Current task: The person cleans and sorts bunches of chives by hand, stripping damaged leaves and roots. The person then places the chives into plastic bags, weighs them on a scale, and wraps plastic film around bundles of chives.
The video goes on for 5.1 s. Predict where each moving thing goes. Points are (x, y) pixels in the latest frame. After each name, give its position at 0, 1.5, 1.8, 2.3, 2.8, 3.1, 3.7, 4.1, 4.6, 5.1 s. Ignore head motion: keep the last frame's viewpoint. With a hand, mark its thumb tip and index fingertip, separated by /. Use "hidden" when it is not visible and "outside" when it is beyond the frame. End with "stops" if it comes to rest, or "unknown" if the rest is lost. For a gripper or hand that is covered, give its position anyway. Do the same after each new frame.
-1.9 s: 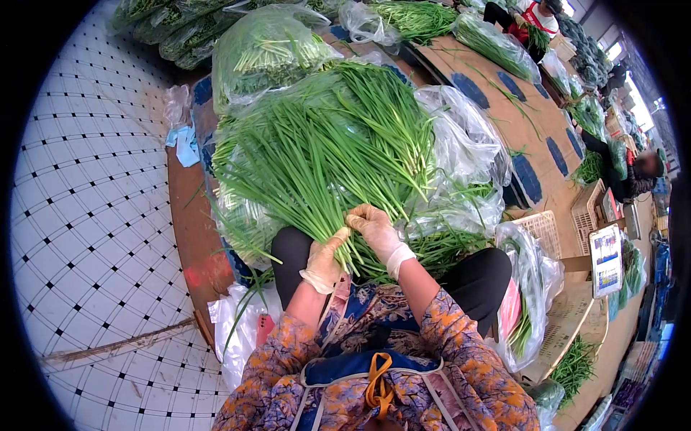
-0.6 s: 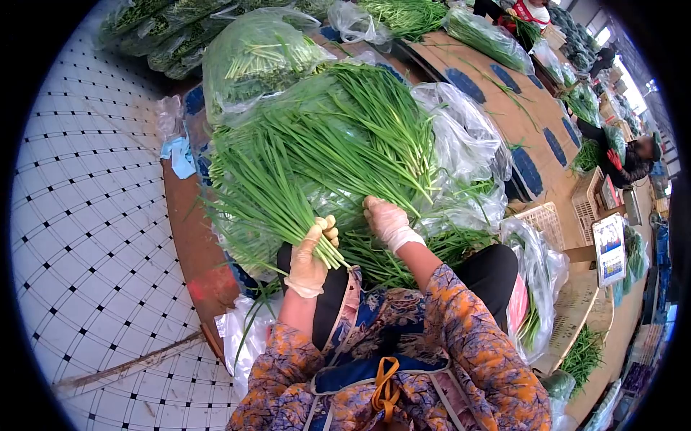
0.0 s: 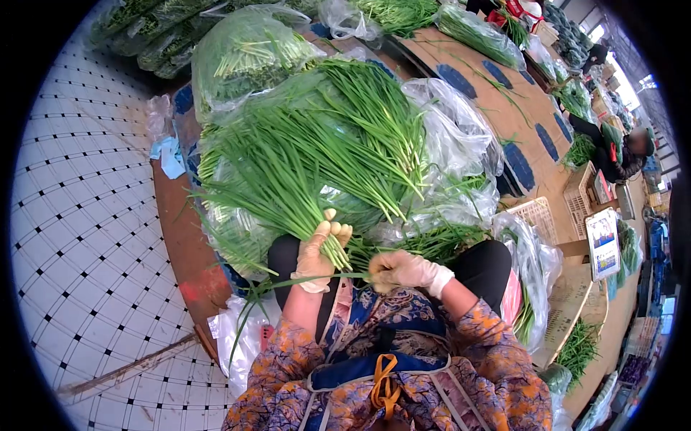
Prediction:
bunch of green chives: (283, 194) (269, 192) (280, 194) (310, 190) (309, 199) (314, 201) (312, 189) (311, 188) (319, 196) (330, 213)
left hand: (323, 225)/(330, 213) (316, 219)/(320, 206) (329, 222)/(333, 213) (364, 237)/(367, 229) (360, 242)/(361, 235) (364, 249)/(368, 243) (364, 256)/(363, 244) (362, 250)/(362, 241) (355, 261)/(366, 247) (361, 282)/(362, 274)
right hand: (374, 278)/(372, 278) (450, 154)/(443, 162) (424, 169)/(412, 169) (371, 246)/(373, 240) (378, 235)/(379, 229) (361, 220)/(363, 218) (323, 234)/(319, 222) (319, 228)/(322, 221) (351, 296)/(351, 293) (450, 200)/(451, 176)

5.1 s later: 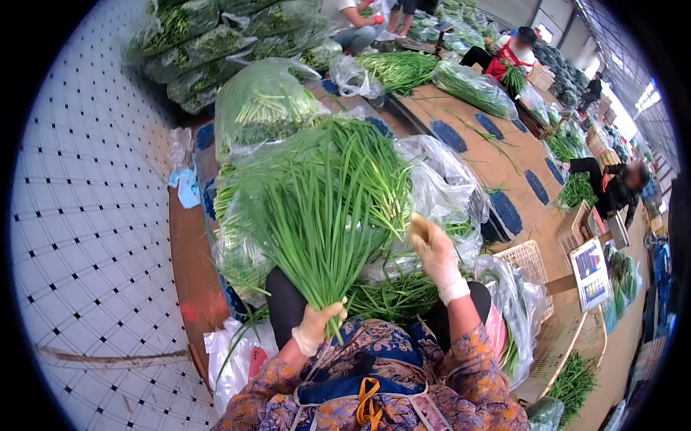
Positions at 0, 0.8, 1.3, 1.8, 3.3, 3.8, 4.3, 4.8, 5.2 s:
bunch of green chives: (318, 246) (355, 255) (382, 209) (540, 256) (523, 310) stops
bunch of green chives: hidden hidden hidden hidden hidden (376, 199) (356, 203) (315, 235) (309, 229)
left hand: (340, 304)/(342, 299) (359, 336)/(359, 321) (409, 296)/(401, 279) (472, 303)/(472, 279) (463, 272)/(470, 251) (346, 270)/(348, 268) (354, 263)/(361, 265) (357, 259)/(370, 260) (348, 254)/(365, 254)
right hand: (417, 237)/(417, 217) (469, 200)/(464, 197) (411, 302)/(432, 238) (519, 277)/(514, 269) (509, 314)/(522, 302) (424, 250)/(426, 230) (385, 240)/(398, 236) (366, 270)/(362, 271) (436, 271)/(450, 264)

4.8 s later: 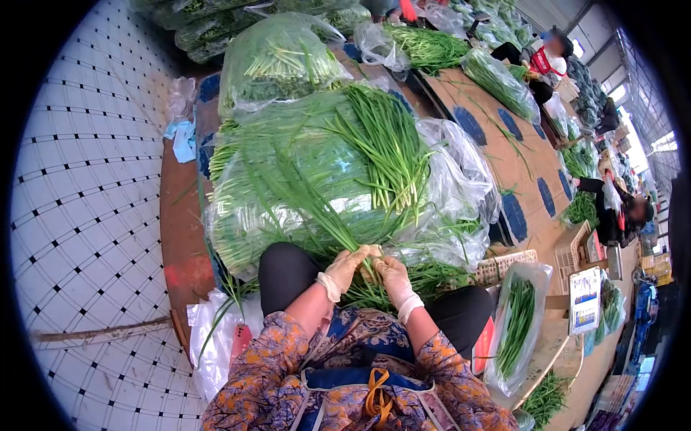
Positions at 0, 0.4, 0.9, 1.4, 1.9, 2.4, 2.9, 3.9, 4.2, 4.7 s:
bunch of green chives: (324, 215) (321, 212) (311, 191) (314, 205) (348, 208) (346, 214) (338, 216) (346, 219) stops
left hand: (366, 248)/(378, 250) (359, 243)/(378, 246) (348, 228)/(358, 224) (349, 229)/(360, 225) (355, 246)/(361, 240) (359, 259)/(360, 246) (357, 260)/(354, 249) (360, 274)/(361, 268) (352, 271)/(359, 263) (352, 263)/(365, 261)
right hand: (373, 260)/(367, 259) (443, 270)/(457, 264) (396, 187)/(415, 172) (387, 214)/(402, 196) (374, 255)/(368, 257) (364, 265)/(361, 268) (392, 272)/(399, 281) (356, 261)/(362, 254) (359, 265)/(361, 250) (353, 281)/(352, 276)

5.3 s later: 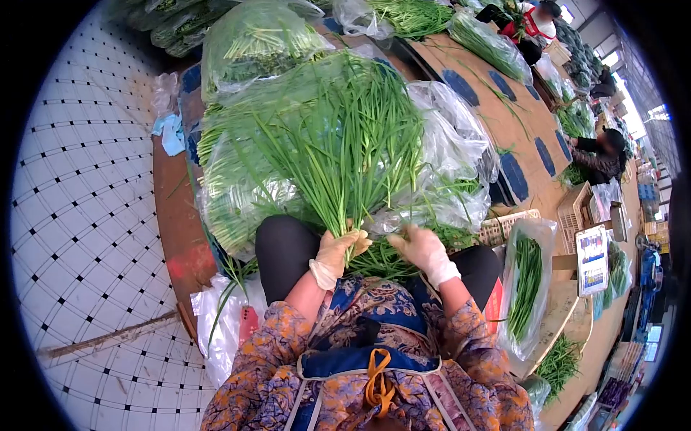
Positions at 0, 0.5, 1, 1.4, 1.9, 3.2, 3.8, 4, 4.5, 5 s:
bunch of green chives: (337, 185) (331, 186) (332, 191) (328, 177) (333, 184) (328, 200) (319, 194) stops
left hand: (357, 233)/(356, 224) (354, 230)/(352, 220) (358, 229)/(355, 223) (342, 224)/(354, 220) (353, 234)/(357, 224) (348, 248)/(358, 237) (334, 235)/(353, 228) (329, 235)/(357, 230) (336, 237)/(349, 229) (347, 237)/(355, 229)
right hand: (391, 240)/(406, 235) (463, 213)/(452, 219) (358, 215)/(358, 187) (356, 217)/(356, 211) (372, 274)/(368, 270) (497, 212)/(490, 183) (343, 217)/(352, 194) (343, 248)/(338, 230) (344, 220)/(349, 218) (427, 245)/(417, 247)

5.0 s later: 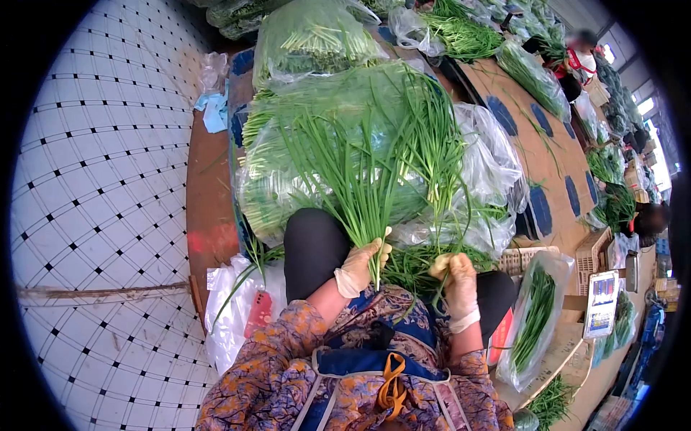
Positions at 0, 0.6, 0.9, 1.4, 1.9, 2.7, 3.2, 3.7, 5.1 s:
bunch of green chives: (360, 196) (349, 198) (349, 199) (359, 196) (296, 171) (356, 193) (377, 200) (496, 259) (531, 323)
left hand: (378, 240)/(386, 234) (355, 233)/(386, 240) (357, 232)/(387, 235) (377, 240)/(390, 239) (306, 197)/(337, 197) (384, 260)/(381, 233) (406, 279)/(408, 261) (481, 276)/(486, 237) (391, 206)/(389, 198)
right hand: (454, 259)/(444, 260) (356, 192)/(367, 184) (364, 191)/(369, 188) (452, 234)/(436, 232) (485, 247)/(494, 236) (358, 237)/(377, 217) (382, 242)/(385, 226) (507, 315)/(545, 281) (444, 214)/(450, 204)

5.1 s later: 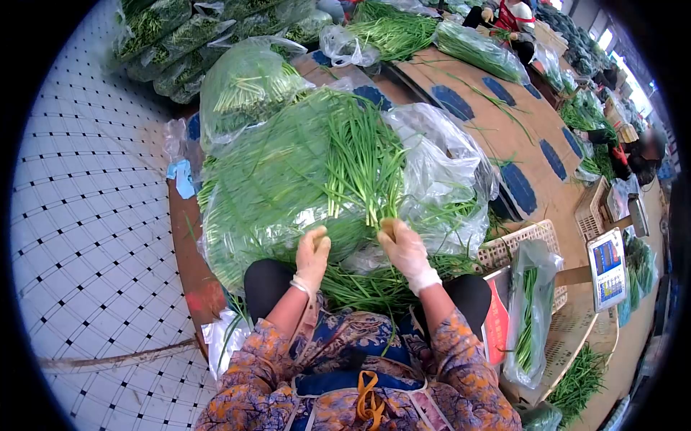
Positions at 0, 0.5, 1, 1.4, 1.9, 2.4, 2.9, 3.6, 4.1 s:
bunch of green chives: (364, 159) (356, 153) (323, 151) (320, 170) (318, 196) (308, 188) (311, 190) (307, 196) (315, 183)
left hand: (330, 241)/(329, 233) (351, 197)/(343, 191) (343, 215)/(336, 199) (305, 246)/(294, 234) (315, 257)/(324, 255) (316, 259)/(320, 254) (311, 256)/(322, 247) (312, 246)/(323, 245) (313, 248)/(323, 242)
right hand: (380, 237)/(386, 224) (352, 205)/(379, 178) (360, 201)/(367, 180) (393, 182)/(392, 175) (385, 223)/(395, 199) (328, 251)/(332, 247) (334, 242)/(341, 241) (324, 262)/(327, 265) (321, 266)/(324, 242)

